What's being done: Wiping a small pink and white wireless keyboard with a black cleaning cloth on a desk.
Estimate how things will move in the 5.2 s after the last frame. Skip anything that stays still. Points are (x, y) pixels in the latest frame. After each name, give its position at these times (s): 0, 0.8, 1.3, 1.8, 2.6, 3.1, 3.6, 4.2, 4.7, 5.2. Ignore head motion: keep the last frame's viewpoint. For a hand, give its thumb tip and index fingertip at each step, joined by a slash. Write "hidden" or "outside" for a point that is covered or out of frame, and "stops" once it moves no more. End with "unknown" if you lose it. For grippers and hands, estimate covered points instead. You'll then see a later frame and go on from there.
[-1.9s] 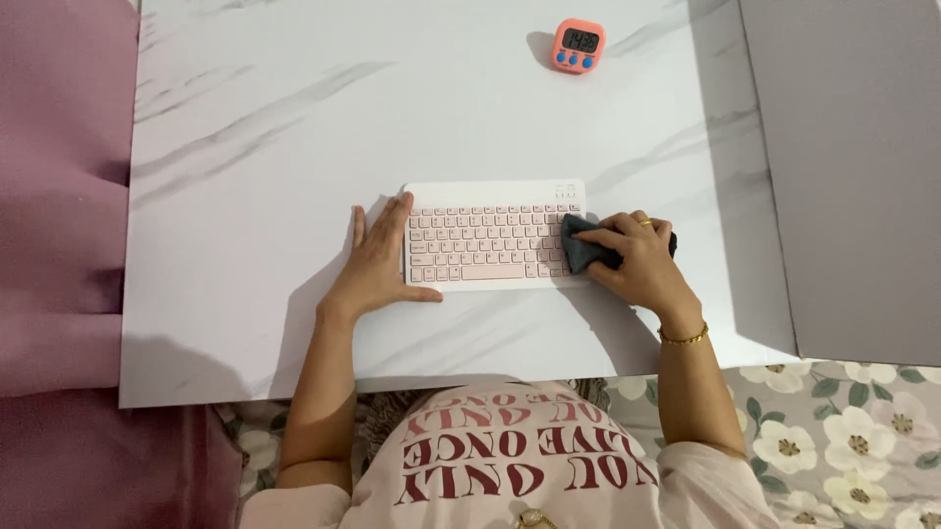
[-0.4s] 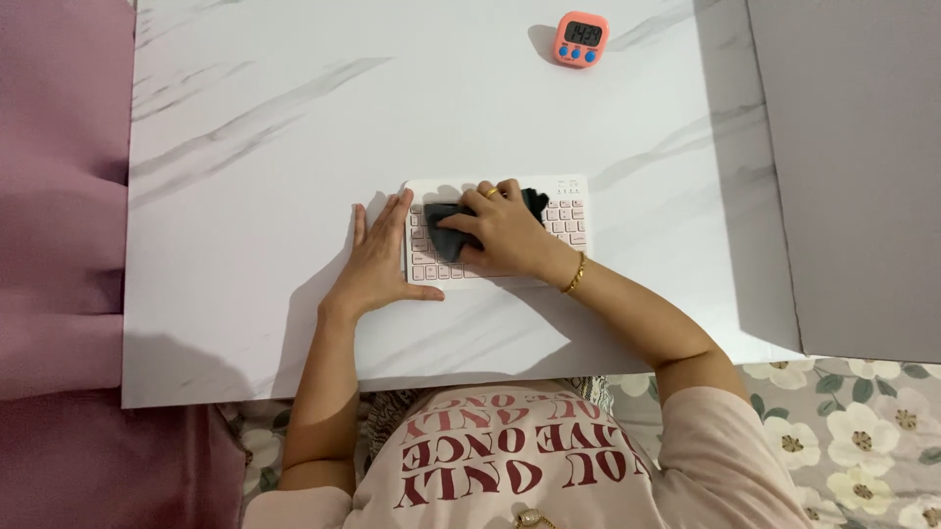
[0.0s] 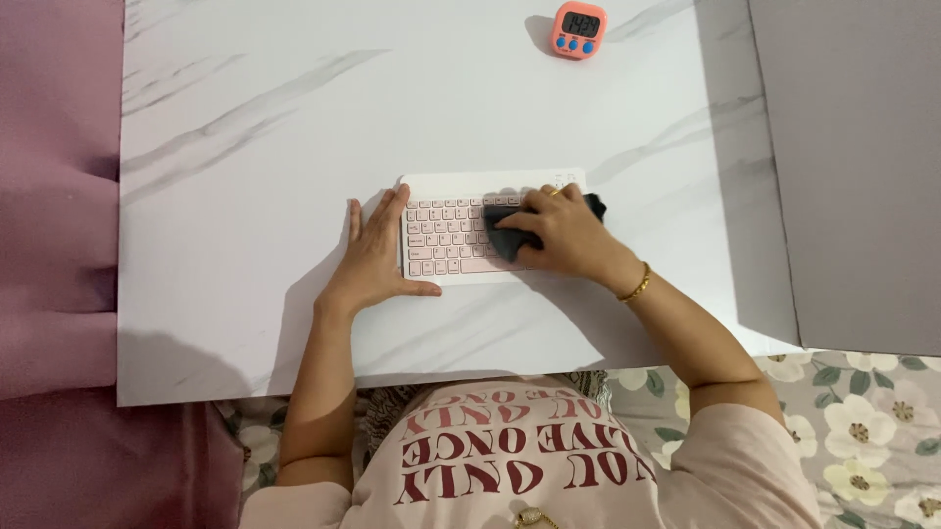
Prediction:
black cleaning cloth: (509, 235) (521, 236) (458, 234) (452, 234) (444, 257) (539, 235) (580, 237) (518, 217) (446, 220) (548, 194)
right hand: (524, 256)/(505, 230) (537, 249)/(517, 224) (472, 250)/(449, 224) (465, 252)/(443, 226) (459, 277)/(435, 254) (548, 261)/(529, 234) (589, 258)/(571, 233) (526, 241)/(512, 215) (458, 241)/(442, 213) (549, 213)/(545, 187)

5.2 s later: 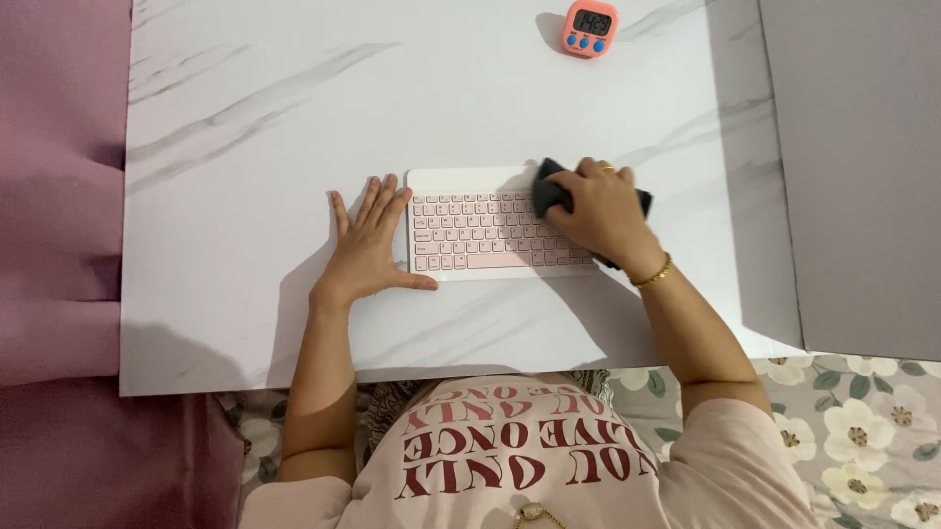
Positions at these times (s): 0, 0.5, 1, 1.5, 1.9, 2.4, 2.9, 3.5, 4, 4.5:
black cleaning cloth: (554, 191) (564, 186) (480, 188) (437, 202) (518, 192) (599, 197) (601, 251) (580, 260) (523, 272) (519, 266)
right hand: (556, 211)/(552, 184) (568, 201)/(572, 180) (481, 205)/(479, 183) (444, 218)/(436, 196) (521, 210)/(514, 188) (599, 214)/(597, 189) (607, 271)/(592, 251) (589, 275)/(576, 252) (535, 290)/(518, 261) (528, 284)/(512, 258)

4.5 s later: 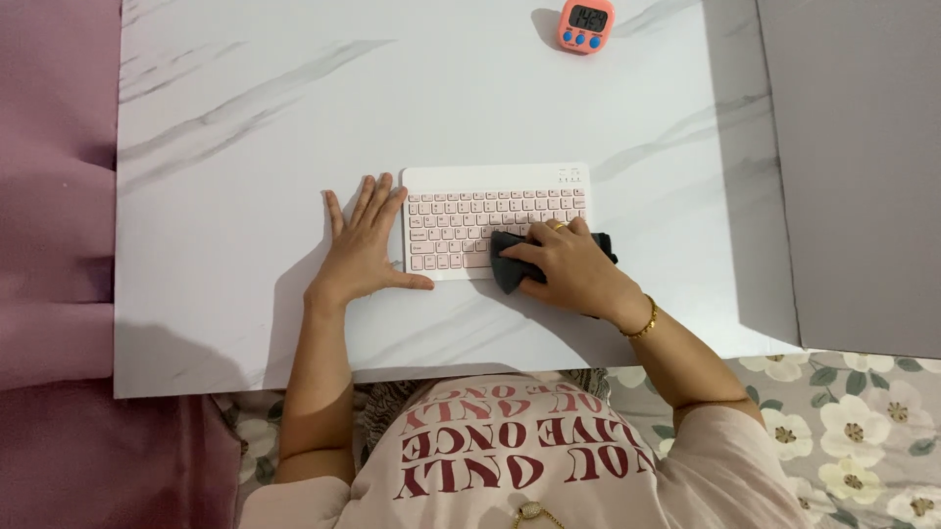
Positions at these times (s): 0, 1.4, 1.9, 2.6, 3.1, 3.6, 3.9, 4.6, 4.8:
black cleaning cloth: (515, 264) (554, 230) (552, 226) (509, 239) (513, 225) (513, 230) (509, 229) (511, 237) (529, 230)
left hand: (433, 298)/(399, 189) (432, 299)/(397, 189) (420, 449)/(450, 261) outside/(377, 528) (389, 178)/(406, 167) (390, 175)/(403, 170) (382, 176)/(405, 173) (395, 176)/(408, 172) (396, 177)/(407, 172)
right hand: (523, 283)/(508, 257) (559, 250)/(547, 221) (555, 251)/(546, 222) (516, 259)/(504, 224) (521, 246)/(511, 209) (521, 249)/(510, 213) (514, 250)/(502, 216) (520, 262)/(502, 229) (534, 248)/(525, 215)

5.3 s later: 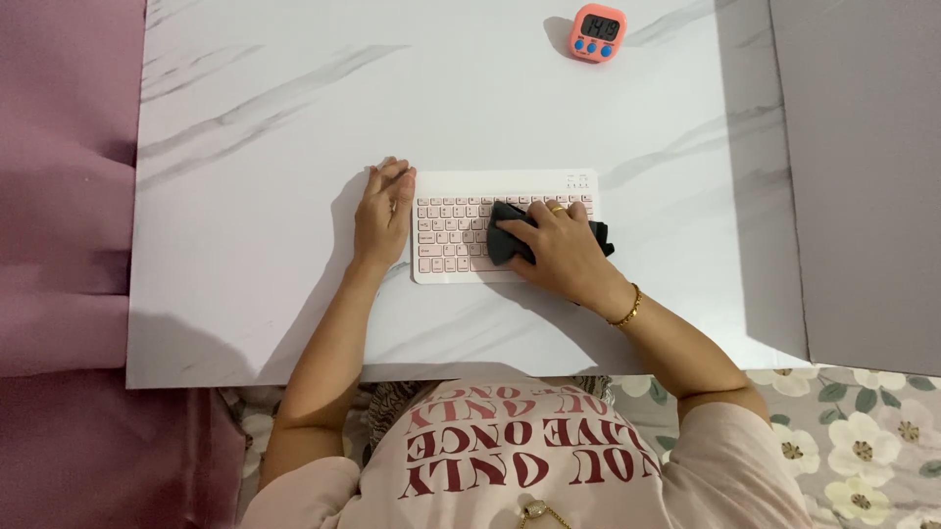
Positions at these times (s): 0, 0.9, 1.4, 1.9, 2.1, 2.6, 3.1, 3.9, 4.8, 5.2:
black cleaning cloth: (510, 237) (600, 228) (522, 223) (488, 237) (528, 217) (581, 207) (553, 214) (453, 224) (463, 251) (501, 243)
right hand: (513, 260)/(505, 225) (604, 252)/(598, 215) (528, 242)/(519, 207) (495, 255)/(481, 223) (529, 243)/(522, 207) (578, 232)/(585, 200) (557, 233)/(558, 199) (464, 244)/(451, 213) (473, 275)/(453, 240) (506, 270)/(492, 235)

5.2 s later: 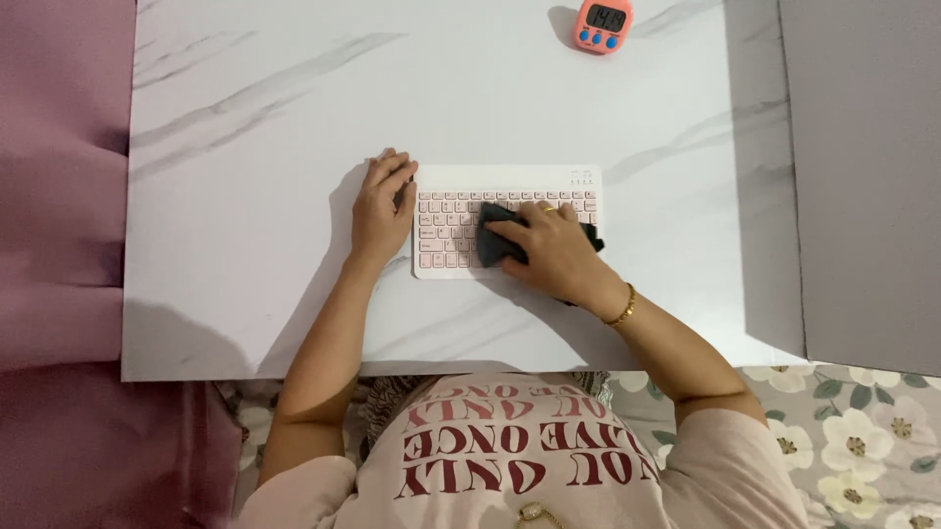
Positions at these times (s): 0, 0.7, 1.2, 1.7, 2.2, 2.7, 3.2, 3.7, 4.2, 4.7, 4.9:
black cleaning cloth: (500, 240) (592, 236) (538, 234) (469, 244) (467, 227) (436, 206) (536, 211) (584, 218) (560, 236) (510, 227) (485, 220)
right hand: (505, 267)/(491, 232) (597, 260)/(587, 229) (545, 256)/(533, 223) (479, 269)/(460, 234) (478, 249)/(459, 218) (446, 223)/(432, 191) (540, 234)/(527, 202) (585, 245)/(578, 209) (564, 256)/(559, 221) (515, 246)/(506, 211) (493, 243)/(480, 209)

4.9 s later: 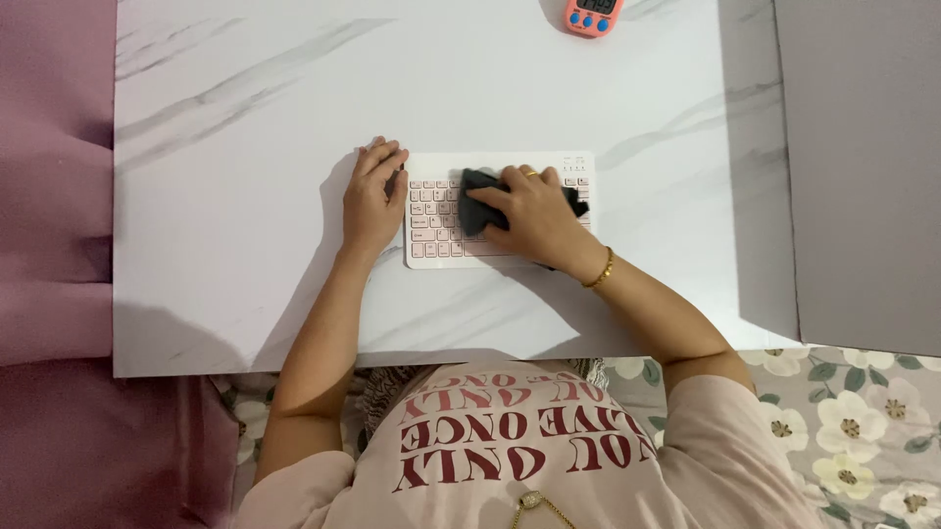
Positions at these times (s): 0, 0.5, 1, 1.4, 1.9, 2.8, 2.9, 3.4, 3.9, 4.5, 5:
black cleaning cloth: (482, 207) (429, 231) (441, 251) (500, 233) (571, 230) (565, 201) (554, 194) (500, 198) (513, 201) (538, 202) (482, 212)
right hand: (491, 231)/(478, 196) (444, 247)/(427, 220) (453, 272)/(435, 245) (509, 256)/(492, 226) (580, 252)/(569, 219) (572, 221)/(565, 186) (555, 223)/(548, 189) (509, 226)/(495, 193) (522, 222)/(509, 189) (548, 222)/(535, 191) (491, 231)/(477, 199)

